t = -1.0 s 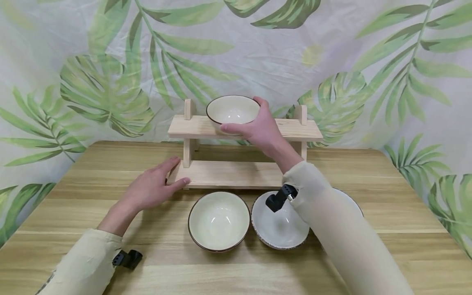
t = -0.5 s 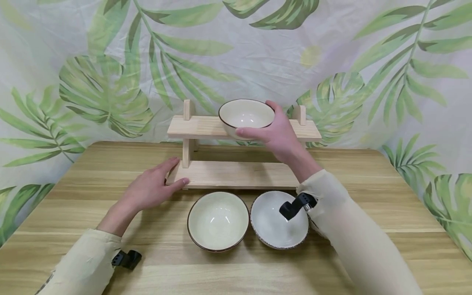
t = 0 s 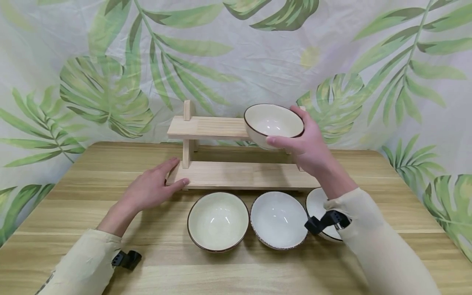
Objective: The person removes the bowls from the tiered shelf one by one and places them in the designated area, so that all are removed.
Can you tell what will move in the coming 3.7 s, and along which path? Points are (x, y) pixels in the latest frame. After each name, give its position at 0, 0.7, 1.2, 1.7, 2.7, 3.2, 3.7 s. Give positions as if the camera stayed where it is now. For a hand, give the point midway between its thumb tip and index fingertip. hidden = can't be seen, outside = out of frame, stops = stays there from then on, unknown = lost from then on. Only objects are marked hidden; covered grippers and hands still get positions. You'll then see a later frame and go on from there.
cream bowl with brown rim: (273, 125) (307, 140) (327, 149) (344, 158) (381, 186) (380, 196) hidden
right hand: (269, 123) (303, 139) (323, 148) (341, 158) (377, 184) (377, 193) unknown

